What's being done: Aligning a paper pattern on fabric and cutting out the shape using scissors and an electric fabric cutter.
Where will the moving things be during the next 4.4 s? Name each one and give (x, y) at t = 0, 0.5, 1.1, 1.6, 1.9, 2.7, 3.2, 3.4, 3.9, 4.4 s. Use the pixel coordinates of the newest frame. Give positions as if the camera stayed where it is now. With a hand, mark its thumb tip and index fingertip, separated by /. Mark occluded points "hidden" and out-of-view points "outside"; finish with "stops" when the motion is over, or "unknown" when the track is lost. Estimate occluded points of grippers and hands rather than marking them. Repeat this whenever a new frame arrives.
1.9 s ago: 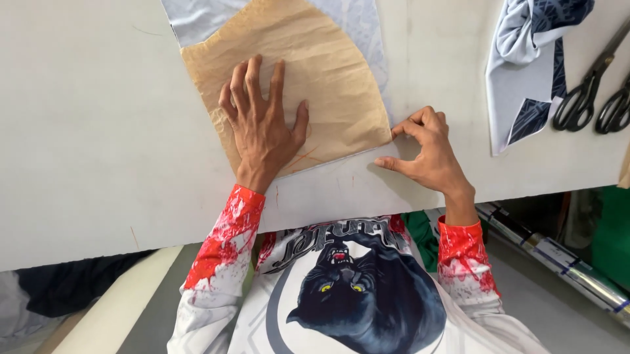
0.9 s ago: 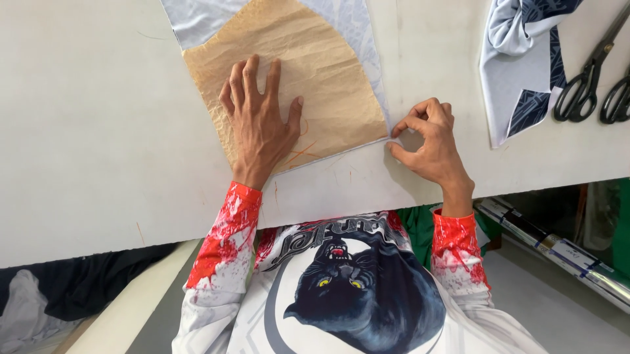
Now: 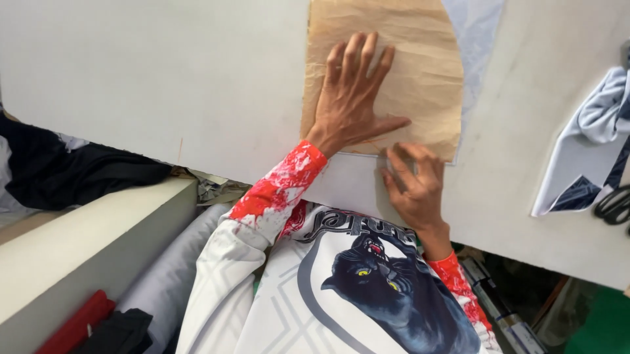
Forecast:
black tailor's scissors: outside outside outside outside outside (476, 252) (430, 219) (437, 214) (439, 222) (437, 186)
left hand: (410, 121)/(390, 47) (408, 123)/(394, 47) (446, 129)/(431, 51) (441, 132)/(432, 60) (432, 134)/(418, 58) (420, 129)/(416, 55) (422, 126)/(415, 52) (422, 126)/(415, 50) (419, 128)/(412, 50) (416, 129)/(415, 49)
right hand: (384, 168)/(388, 150) (385, 166)/(385, 158) (608, 241)/(620, 233) outside outside (503, 293)/(486, 251) (430, 247)/(436, 225) (430, 244)/(442, 217) (433, 254)/(445, 225) (428, 221)/(442, 193)

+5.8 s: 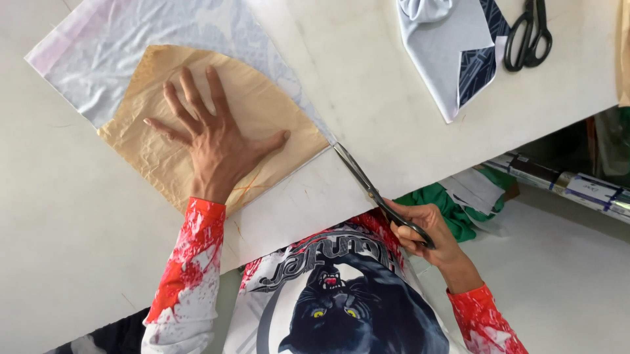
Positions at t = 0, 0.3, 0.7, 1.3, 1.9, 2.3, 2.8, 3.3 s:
black tailor's scissors: (376, 196) (365, 183) (363, 179) (359, 174) (353, 163) (348, 158) (398, 159) (405, 111)
right hand: (397, 230)/(384, 203) (379, 215)/(373, 185) (375, 218)/(373, 184) (369, 212)/(367, 175) (360, 201)/(359, 161) (356, 199)/(354, 158) (396, 199)/(405, 160) (409, 147)/(421, 123)

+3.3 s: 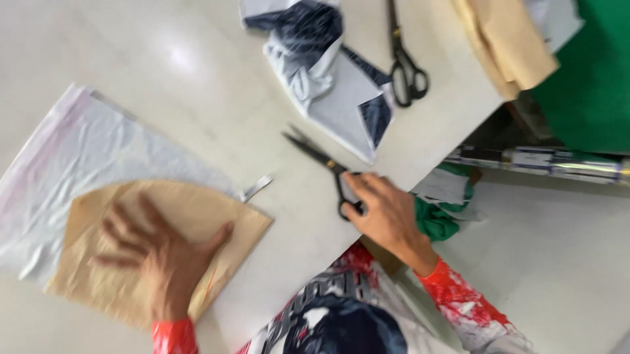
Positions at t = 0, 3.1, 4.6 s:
left hand: (235, 230)/(137, 195) (174, 256)/(101, 196) (148, 219)/(112, 216)
right hand: (345, 200)/(347, 177) (357, 7)/outside (346, 189)/(344, 179)

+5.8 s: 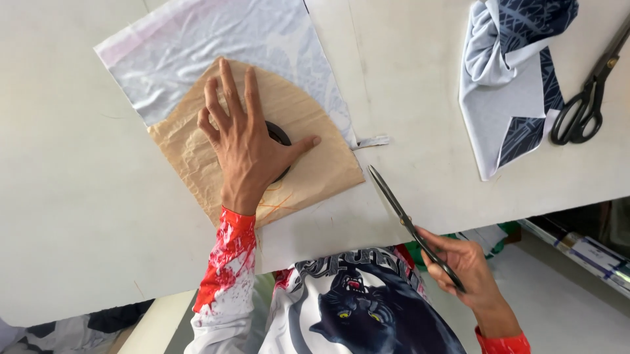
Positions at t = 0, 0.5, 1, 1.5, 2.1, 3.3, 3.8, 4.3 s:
black tailor's scissors: (411, 227) (384, 197) (384, 200) (378, 189) (377, 186) (387, 192) (380, 181) (404, 191)
left hand: (318, 134)/(251, 69) (325, 139)/(249, 65) (326, 140)/(250, 66) (327, 138)/(251, 66) (327, 138)/(251, 65) (340, 142)/(255, 70) (341, 141)/(256, 69) (340, 149)/(254, 70)
right hand: (428, 258)/(418, 229) (389, 240)/(393, 198) (387, 242)/(392, 204) (380, 229)/(385, 190) (379, 231)/(386, 188) (407, 234)/(398, 198) (382, 227)/(386, 184) (408, 231)/(418, 191)

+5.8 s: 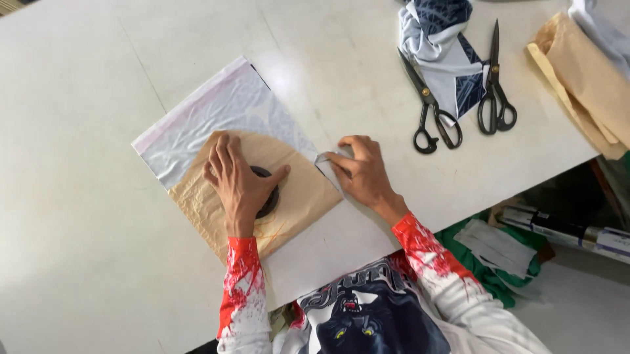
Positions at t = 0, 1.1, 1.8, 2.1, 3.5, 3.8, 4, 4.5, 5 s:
cream electric fabric cutter: hidden outside outside outside (402, 200) (408, 196) (406, 193) (377, 186) (368, 176)
right hand: (332, 164)/(328, 158) outside outside (577, 50)/(595, 64) (413, 246)/(400, 227) (422, 208)/(396, 218) (419, 210)/(397, 213) (380, 217)/(374, 199) (366, 204)/(363, 191)

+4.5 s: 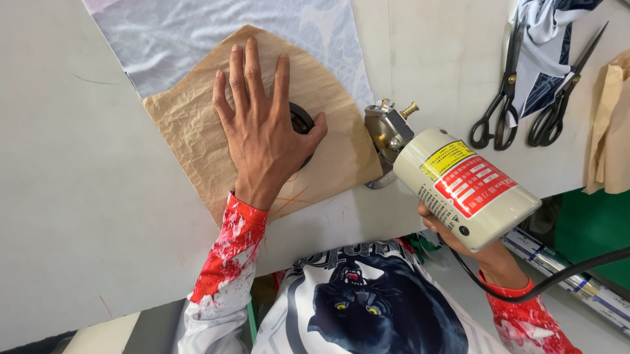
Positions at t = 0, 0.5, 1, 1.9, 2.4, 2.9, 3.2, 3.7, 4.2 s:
cream electric fabric cutter: (450, 179) (450, 168) (449, 158) (453, 149) (454, 143) (451, 126) (454, 126) (461, 117) (459, 113)
left hand: (319, 111)/(284, 58) (320, 111)/(284, 59) (322, 105)/(283, 54) (310, 86)/(281, 49) (297, 91)/(269, 50) (296, 90)/(267, 50) (293, 88)/(267, 49) (306, 83)/(272, 41) (300, 80)/(273, 55)
right hand: (446, 217)/(435, 191) (444, 202)/(430, 180) (460, 181)/(431, 169) (458, 166)/(436, 164) (431, 160)/(428, 150) (416, 155)/(430, 135) (421, 149)/(432, 126) (430, 144)/(435, 112) (433, 140)/(437, 107)

